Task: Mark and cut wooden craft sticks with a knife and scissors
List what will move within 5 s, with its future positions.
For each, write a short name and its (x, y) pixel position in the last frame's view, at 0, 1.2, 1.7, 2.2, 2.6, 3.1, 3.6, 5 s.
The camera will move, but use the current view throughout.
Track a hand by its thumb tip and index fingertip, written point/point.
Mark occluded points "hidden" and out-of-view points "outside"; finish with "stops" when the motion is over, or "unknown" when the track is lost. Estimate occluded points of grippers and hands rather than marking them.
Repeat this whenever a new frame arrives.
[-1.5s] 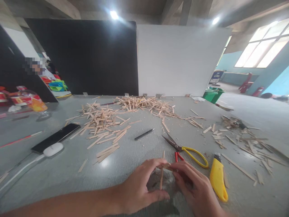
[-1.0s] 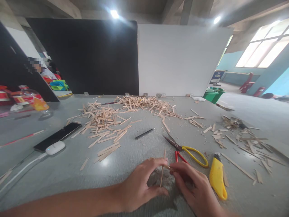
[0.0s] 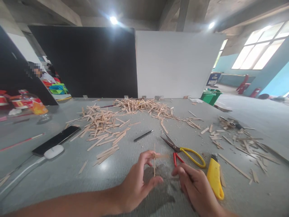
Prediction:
crossed wooden stick assembly: (156, 158) (155, 160) (155, 157) (154, 157) (152, 164) (156, 166) (159, 160) (157, 169)
left hand: (161, 178)/(155, 156) (165, 182)/(158, 161) (160, 174)/(156, 155) (156, 172)/(155, 152) (154, 167)/(155, 154) (155, 168)/(158, 158) (155, 169)/(159, 158) (165, 191)/(159, 178)
right hand: (178, 167)/(172, 181) (169, 172)/(167, 183) (169, 172)/(167, 184) (168, 173)/(166, 185) (169, 174)/(165, 185) (168, 174)/(167, 176) (168, 170)/(171, 182) (166, 191)/(155, 184)

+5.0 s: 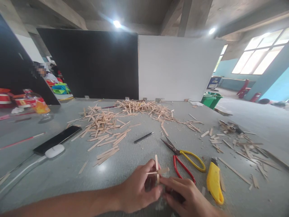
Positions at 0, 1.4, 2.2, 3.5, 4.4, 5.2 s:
crossed wooden stick assembly: (158, 171) (161, 174) (161, 170) (162, 167) (113, 119) hidden
left hand: (165, 193)/(159, 180) (159, 186)/(161, 174) (162, 175)/(164, 181) (160, 172)/(159, 155) (119, 121)/(118, 114) (121, 131)/(119, 127)
right hand: (166, 194)/(155, 187) (172, 178)/(169, 181) (175, 181)/(169, 167) (171, 177)/(169, 170) (174, 174)/(170, 170) (173, 176)/(169, 172)

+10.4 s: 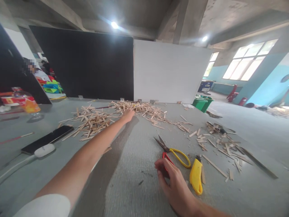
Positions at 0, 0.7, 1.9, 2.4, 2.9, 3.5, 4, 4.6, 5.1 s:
wide wooden craft stick: hidden hidden hidden hidden hidden hidden hidden (123, 116) (132, 134)
right hand: (161, 172)/(156, 170) (160, 172)/(155, 171) (160, 173)/(154, 169) (161, 177)/(158, 188) (160, 181)/(160, 200) (157, 178)/(161, 195) (156, 178)/(157, 193) (156, 179)/(158, 193) (156, 181)/(161, 196)

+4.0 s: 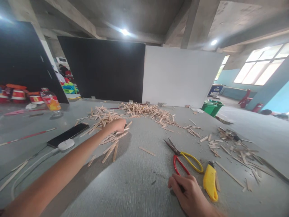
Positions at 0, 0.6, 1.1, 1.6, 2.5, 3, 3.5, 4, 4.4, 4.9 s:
black pen: hidden hidden hidden (122, 127) (166, 166) (174, 151) (174, 156) (170, 167) (169, 169) (170, 174)
wide wooden craft stick: hidden (138, 116) (147, 133) (147, 158) stops
left hand: (126, 132)/(125, 129) (136, 119)/(132, 123) (144, 132)/(140, 136) (123, 130)/(122, 128) (153, 170)/(159, 172) (150, 174)/(156, 172) (155, 173)/(164, 165) (158, 173)/(164, 168) (158, 173)/(164, 171) (159, 175)/(161, 179)
right hand: (170, 177)/(170, 192) (170, 179)/(171, 192) (169, 180)/(175, 196) (168, 180)/(171, 196) (172, 176)/(165, 162) (179, 157)/(176, 147) (177, 164)/(171, 151) (173, 180)/(166, 157) (173, 182)/(165, 160) (174, 186)/(162, 166)

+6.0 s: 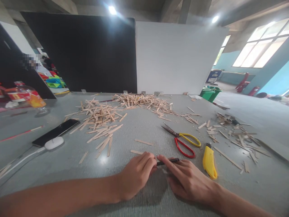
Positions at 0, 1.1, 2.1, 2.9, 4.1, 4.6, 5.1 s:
black pen: (165, 162) (183, 146) (199, 176) (192, 184) (190, 190) (193, 192) (196, 195)
wide wooden craft stick: (140, 153) hidden (164, 169) (161, 171) (164, 159) (163, 158) (162, 171)
thin wooden craft stick: (144, 142) (144, 142) (144, 142) (142, 142) hidden hidden (136, 113)
left hand: (154, 165)/(157, 171) (158, 177)/(159, 172) (152, 167)/(159, 162) (138, 144)/(139, 149) (144, 135)/(143, 132) (143, 114)/(142, 110) (165, 195)/(166, 183)
right hand: (171, 175)/(160, 154) (179, 148)/(176, 152) (172, 155)/(173, 158) (169, 165)/(164, 169) (170, 158)/(172, 168) (170, 159)/(173, 169) (167, 170)/(169, 178)

